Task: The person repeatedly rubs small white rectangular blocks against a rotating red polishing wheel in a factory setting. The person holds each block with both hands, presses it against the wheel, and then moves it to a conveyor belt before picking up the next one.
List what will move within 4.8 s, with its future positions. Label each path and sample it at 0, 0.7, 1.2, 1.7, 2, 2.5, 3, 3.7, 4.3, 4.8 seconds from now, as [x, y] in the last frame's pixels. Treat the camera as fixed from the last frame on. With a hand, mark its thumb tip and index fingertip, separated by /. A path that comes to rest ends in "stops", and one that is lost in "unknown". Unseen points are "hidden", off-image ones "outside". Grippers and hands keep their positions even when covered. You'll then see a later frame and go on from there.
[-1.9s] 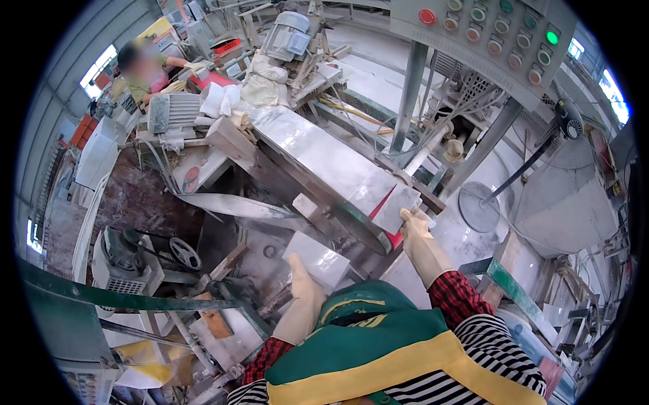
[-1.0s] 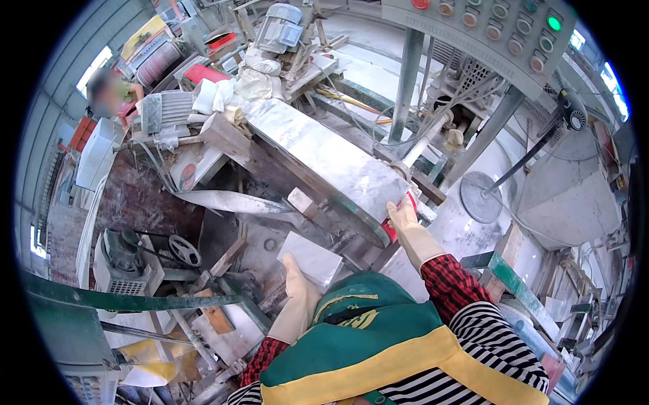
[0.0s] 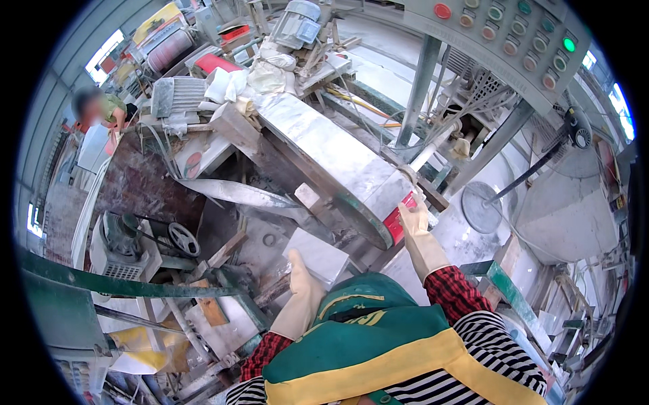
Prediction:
white rectangular tile: hidden [297, 248] [304, 254] [288, 252] [332, 226] [393, 205] [392, 200] [388, 200] [370, 193] [370, 193]
white rectangular tile: [316, 257] [325, 247] [306, 243] [320, 237] [309, 250] [302, 260] [298, 265] [302, 268] [304, 268] [312, 250]
left hand: [293, 249]/[316, 245] [312, 245]/[323, 237] [289, 242]/[295, 236] [301, 231]/[307, 228] [294, 241]/[311, 238] [285, 251]/[304, 250] [281, 257]/[302, 255] [289, 258]/[308, 256] [292, 258]/[309, 254] [310, 250]/[316, 241]
right hand: [397, 204]/[410, 192] [328, 265]/[323, 213] [326, 219]/[321, 207] [340, 208]/[333, 208] [384, 208]/[381, 205] [412, 210]/[418, 201] [403, 204]/[412, 194] [395, 211]/[414, 199] [384, 218]/[392, 200] [322, 271]/[327, 223]

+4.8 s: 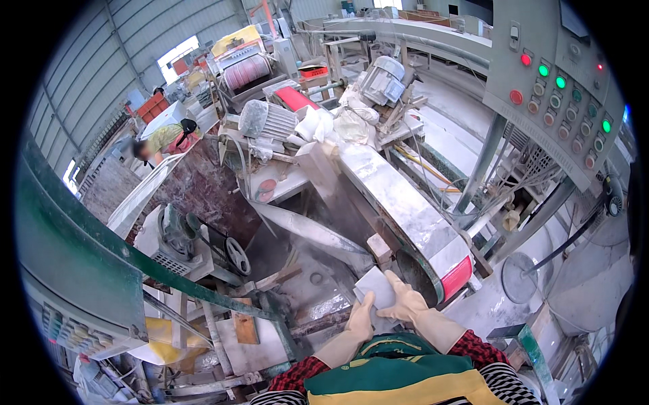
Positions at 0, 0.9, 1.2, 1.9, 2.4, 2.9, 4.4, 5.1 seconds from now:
white rectangular tile: [375, 287] [463, 285] [461, 271] [464, 260] [464, 261] [461, 261] [456, 257] [450, 249]
white rectangular tile: [373, 294] [366, 303] [354, 308] stops
left hand: [372, 294]/[377, 287] [363, 291]/[358, 294] [354, 296]/[356, 296] [352, 295]/[359, 296] stops
right hand: [379, 314]/[391, 272] [480, 284]/[478, 281] [467, 282]/[468, 278] [456, 274]/[462, 266] [449, 273]/[462, 265] [448, 271]/[461, 262] [445, 268]/[461, 260] [456, 268]/[467, 261]

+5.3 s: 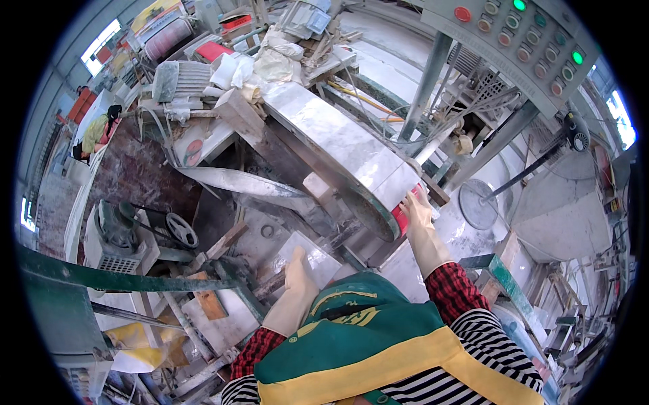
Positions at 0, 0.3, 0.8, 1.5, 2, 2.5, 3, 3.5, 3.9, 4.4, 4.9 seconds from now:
white rectangular tile: hidden hidden [324, 237] [322, 241] [336, 237] [424, 206] [413, 193] [409, 191] [405, 190] [402, 179] [402, 179]
white rectangular tile: [308, 260] [312, 259] [321, 243] [329, 241] [340, 238] [317, 243] [309, 248] [312, 252] [315, 250] [329, 241] [350, 237]
left hand: [300, 252]/[311, 248] [303, 249]/[314, 246] [314, 237]/[332, 229] [333, 238]/[338, 228] [343, 240]/[348, 228] [316, 246]/[313, 236] [308, 250]/[303, 244] [310, 254]/[306, 247] [314, 252]/[310, 244] [327, 244]/[326, 234] [347, 241]/[349, 231]
right hand: [409, 192]/[418, 187] [413, 192]/[415, 186] [325, 261]/[339, 217] [337, 259]/[340, 211] [349, 252]/[354, 204] [424, 201]/[428, 194] [407, 200]/[413, 190] [401, 196]/[411, 190] [396, 199]/[411, 191] [414, 240]/[418, 229] [373, 243]/[369, 228]

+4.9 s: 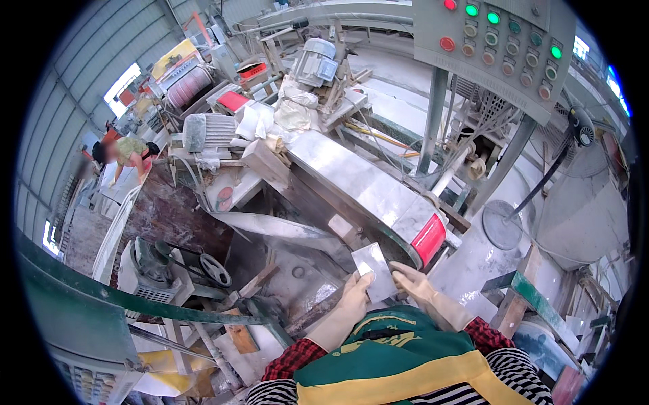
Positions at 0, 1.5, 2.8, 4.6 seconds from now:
white rectangular tile: [374, 271] [427, 230] [425, 221] [404, 207]
left hand: [372, 275]/[373, 266] [341, 283]/[345, 280] [415, 245]/[408, 215] [417, 235]/[415, 205]
right hand: [396, 274]/[393, 261] [424, 245]/[437, 230] [415, 242]/[439, 231] [453, 316]/[456, 313]

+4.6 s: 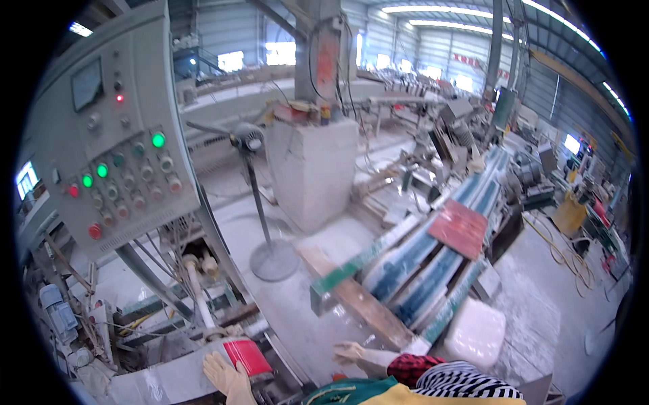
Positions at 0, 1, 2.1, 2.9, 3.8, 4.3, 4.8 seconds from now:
left hand: [241, 363]/[212, 353] [234, 362]/[211, 355] [221, 362]/[195, 350] [211, 354]/[189, 347] [190, 318]/[177, 309] [218, 309]/[213, 305] [219, 325]/[217, 323]
right hand: [332, 350]/[332, 345] [326, 336]/[326, 332] [286, 292]/[284, 287] [313, 255]/[310, 252] [301, 270]/[302, 269] [286, 276]/[286, 277] [259, 290]/[258, 287]

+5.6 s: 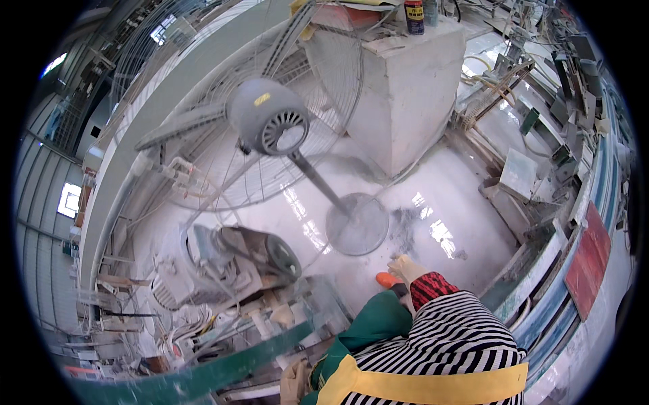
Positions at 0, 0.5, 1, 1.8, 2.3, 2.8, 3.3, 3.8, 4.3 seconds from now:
left hand: [307, 367]/[307, 360] [309, 306]/[309, 300] [313, 278]/[312, 269] [326, 157]/[324, 150] [327, 148]/[324, 141] [341, 229]/[339, 218] [345, 276]/[340, 279] [363, 315]/[363, 314] [365, 342]/[366, 342]
right hand: [387, 261]/[384, 258] [396, 222]/[395, 214] [413, 106]/[419, 98] unknown

